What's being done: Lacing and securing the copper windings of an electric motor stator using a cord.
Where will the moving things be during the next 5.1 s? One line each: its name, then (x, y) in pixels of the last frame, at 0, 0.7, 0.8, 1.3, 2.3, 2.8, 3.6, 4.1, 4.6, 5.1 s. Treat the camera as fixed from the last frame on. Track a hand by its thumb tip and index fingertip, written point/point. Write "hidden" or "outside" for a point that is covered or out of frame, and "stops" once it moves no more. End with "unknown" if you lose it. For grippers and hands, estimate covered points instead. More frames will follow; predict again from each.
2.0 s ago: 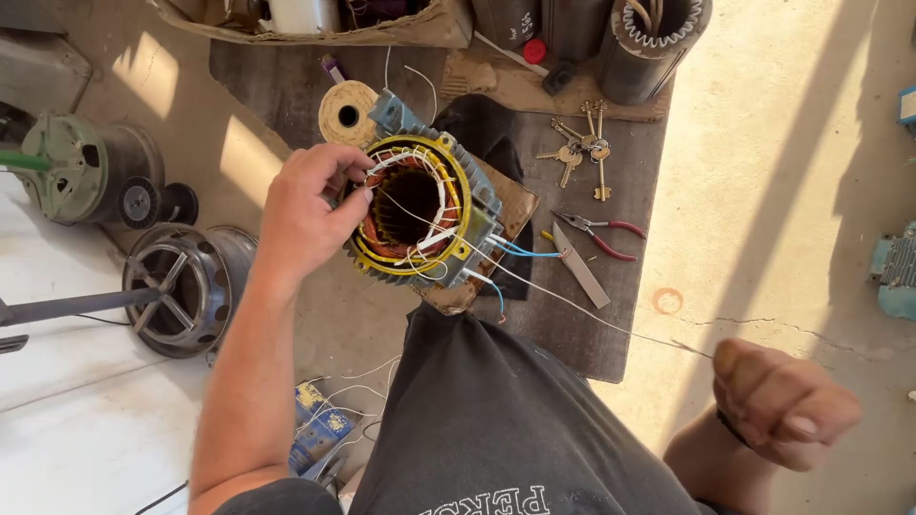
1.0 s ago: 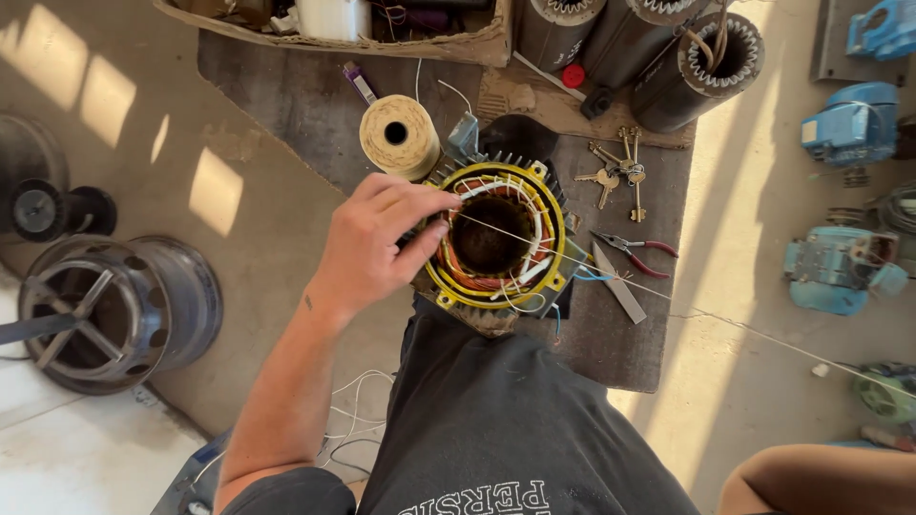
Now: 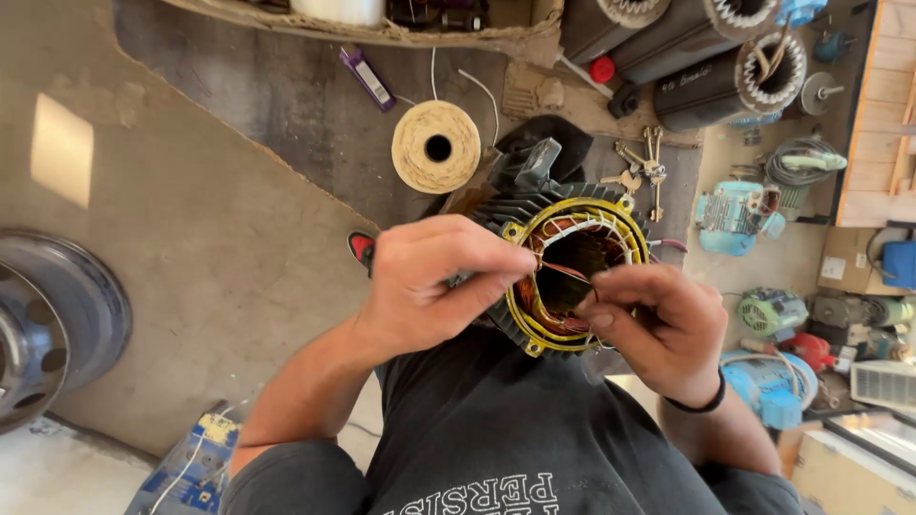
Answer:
white lacing cord: (561, 236) (568, 274) (562, 272) (548, 265) (547, 270) (556, 255) (626, 241) (608, 248) (588, 235) (600, 230)
copper wire lacing needle: (565, 270) (565, 286) (560, 284) (539, 274) hidden hidden hidden hidden hidden hidden
left hand: (514, 263)/(524, 259) (472, 257)/(484, 257) (472, 257)/(485, 256) (465, 261)/(475, 261) (507, 277)/(515, 267) (531, 283)/(523, 275) (533, 270)/(536, 270) (544, 260)/(534, 265) (536, 262)/(535, 262) (528, 260)/(528, 258)
right hand: (593, 308)/(604, 282) (607, 305)/(608, 296) (608, 306)/(597, 290) (557, 305)/(559, 276) (547, 305)/(559, 286) (591, 274)/(602, 299) (771, 284)/(750, 244) (647, 283)/(639, 245) (600, 264)/(605, 277) (565, 279)/(582, 285)

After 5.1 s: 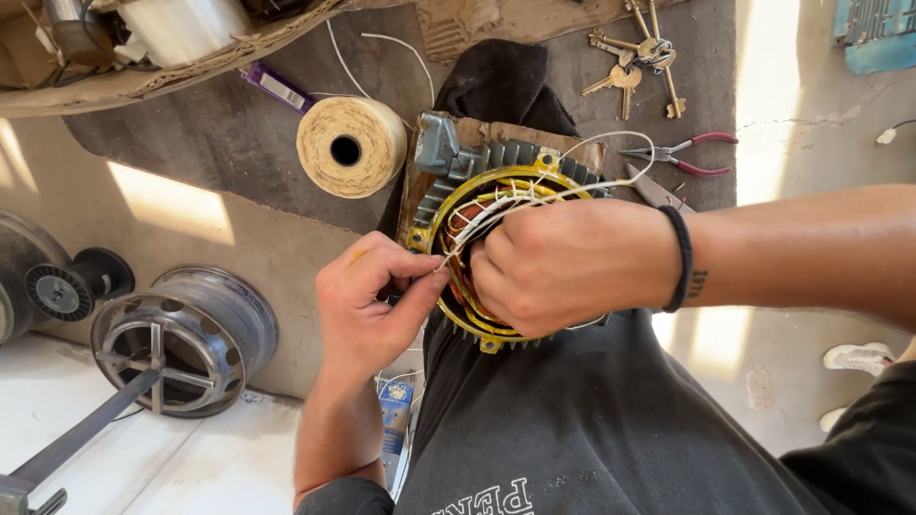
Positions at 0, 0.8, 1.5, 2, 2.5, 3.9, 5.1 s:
white lacing cord: (522, 205) (504, 358) (667, 304) (613, 258) (464, 256) (453, 252) (444, 280)
left hand: (441, 267)/(436, 268) (434, 298)/(434, 302) (435, 275)/(439, 279) (438, 308)/(445, 287) (409, 320)/(412, 312) (382, 309)/(385, 306) (422, 296)/(424, 301)
right hand: (489, 276)/(520, 272) (571, 350)/(587, 323) unknown

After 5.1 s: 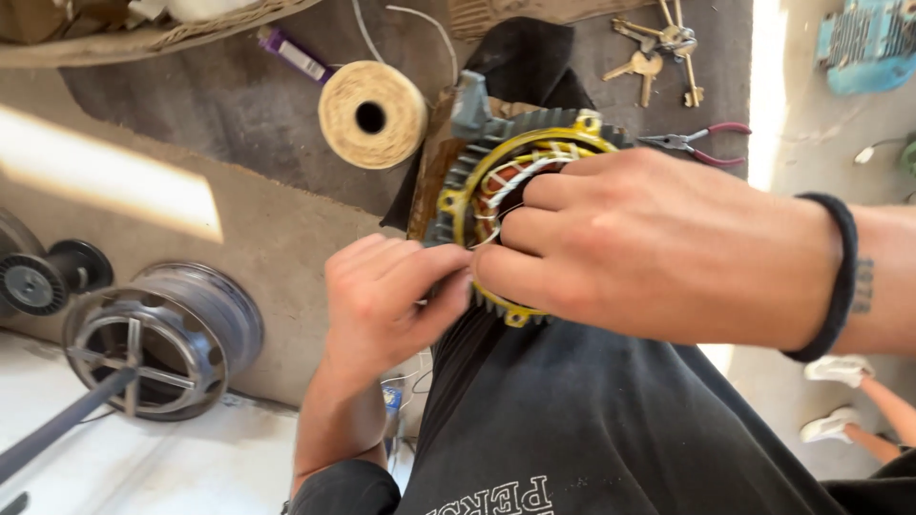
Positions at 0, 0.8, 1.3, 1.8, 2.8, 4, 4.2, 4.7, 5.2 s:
white lacing cord: (490, 236) (578, 280) (528, 201) (522, 187) (517, 194) (555, 255) (526, 243) (526, 255) (498, 193)
copper wire lacing needle: hidden (530, 200) (530, 200) (530, 200) (530, 200) (530, 200) (530, 200) (530, 200) (511, 221)
left hand: (460, 258)/(461, 263) (467, 244)/(463, 243) (460, 247)/(461, 244) (477, 230)/(484, 231) (488, 247)/(490, 254) (481, 242)/(483, 247) (475, 233)/(474, 232) (465, 233)/(469, 234) (471, 232)/(466, 236)
right hand: (523, 257)/(547, 276) (664, 288)/(724, 287) (568, 250)/(585, 255) (540, 223)/(566, 241) (534, 222)/(551, 234) (662, 210)/(647, 215) (583, 221)/(591, 231) (585, 260)/(597, 250) (581, 190)/(555, 196)

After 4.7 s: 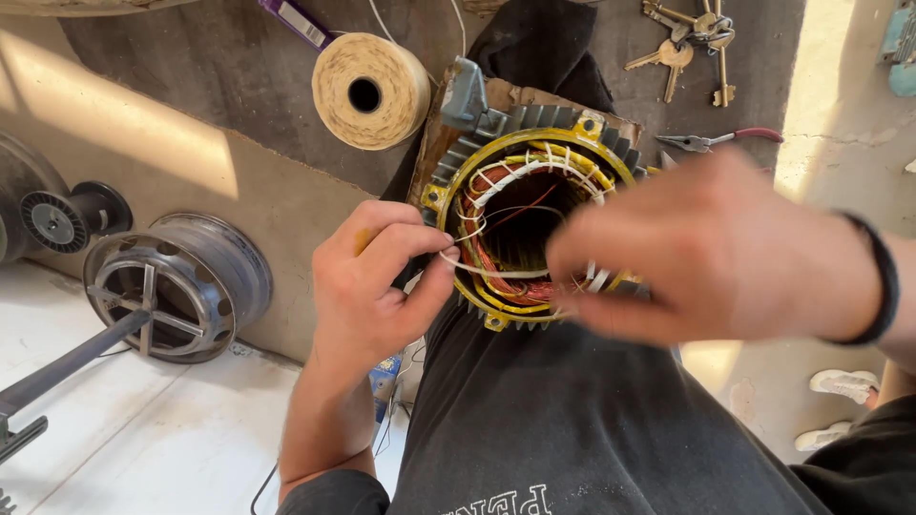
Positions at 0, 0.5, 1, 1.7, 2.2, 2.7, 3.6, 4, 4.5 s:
white lacing cord: (501, 273) (481, 202) (514, 222) (549, 253) (693, 279) (641, 374) (563, 409) (522, 358) (579, 305)
copper wire lacing needle: (518, 209) (501, 225) (515, 255) (720, 258) (814, 275) outside (465, 344) (400, 304) hidden
left hand: (444, 240)/(447, 243) (449, 240)/(442, 244) (449, 240)/(446, 242) (453, 256)/(460, 264) (461, 243)/(464, 249) (496, 308)/(518, 292) (458, 419)/(446, 388) (454, 412)/(428, 379) (510, 359)/(478, 346)
right hand: (558, 289)/(573, 279) (570, 207)/(541, 211) (550, 257)/(552, 255) (804, 253)/(854, 281) unknown

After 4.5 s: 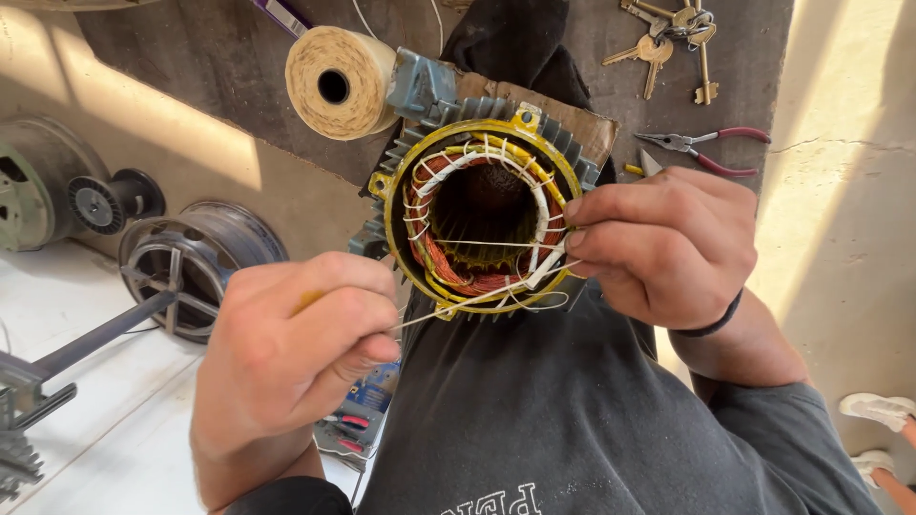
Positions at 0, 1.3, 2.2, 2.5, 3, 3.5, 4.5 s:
white lacing cord: (479, 298) (533, 302) (534, 320) (521, 315) (502, 320) (447, 307) (462, 257)
left hand: (386, 342)/(382, 332) (473, 263)/(468, 257) (458, 264)/(440, 260) (430, 266)/(414, 261) (423, 281)/(404, 275) (432, 289)/(435, 275) (410, 270)/(415, 266)
right hand: (584, 253)/(578, 238) (597, 257)/(581, 240) (565, 264)/(575, 264) (560, 250)/(577, 263) (527, 253)/(544, 259) (467, 271)/(475, 242) (525, 220)/(552, 212)

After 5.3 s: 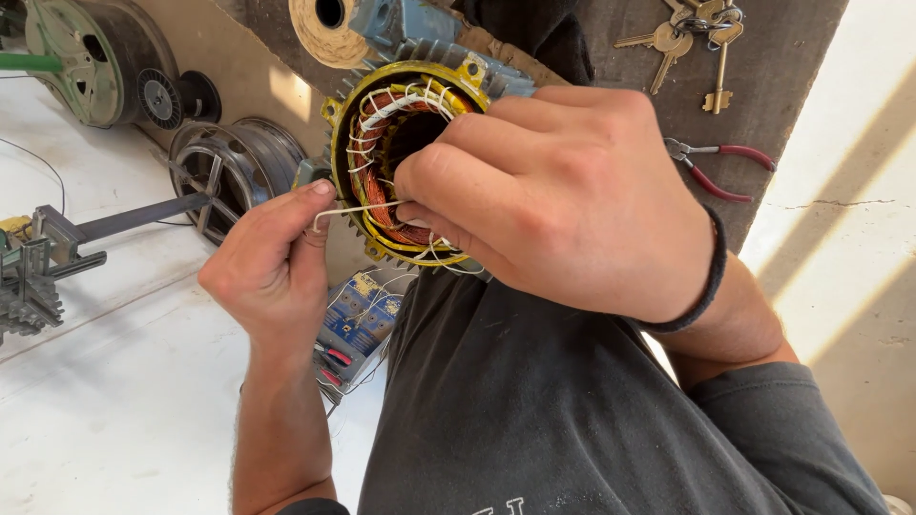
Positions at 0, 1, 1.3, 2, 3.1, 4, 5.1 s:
white lacing cord: (358, 209) (357, 215) (339, 198) (354, 217) (319, 221) (351, 197) (430, 218)
left hand: (322, 204)/(326, 195) (342, 206)/(340, 206) (341, 199)/(334, 204) (318, 193)/(309, 197) (292, 200)/(292, 193) (304, 183)/(300, 186) (319, 184)/(309, 193)
right hand: (404, 170)/(443, 187) (428, 156)/(467, 204) (395, 160)/(410, 172) (366, 155)/(423, 150) (401, 194)/(418, 202) (427, 184)/(423, 214) unknown

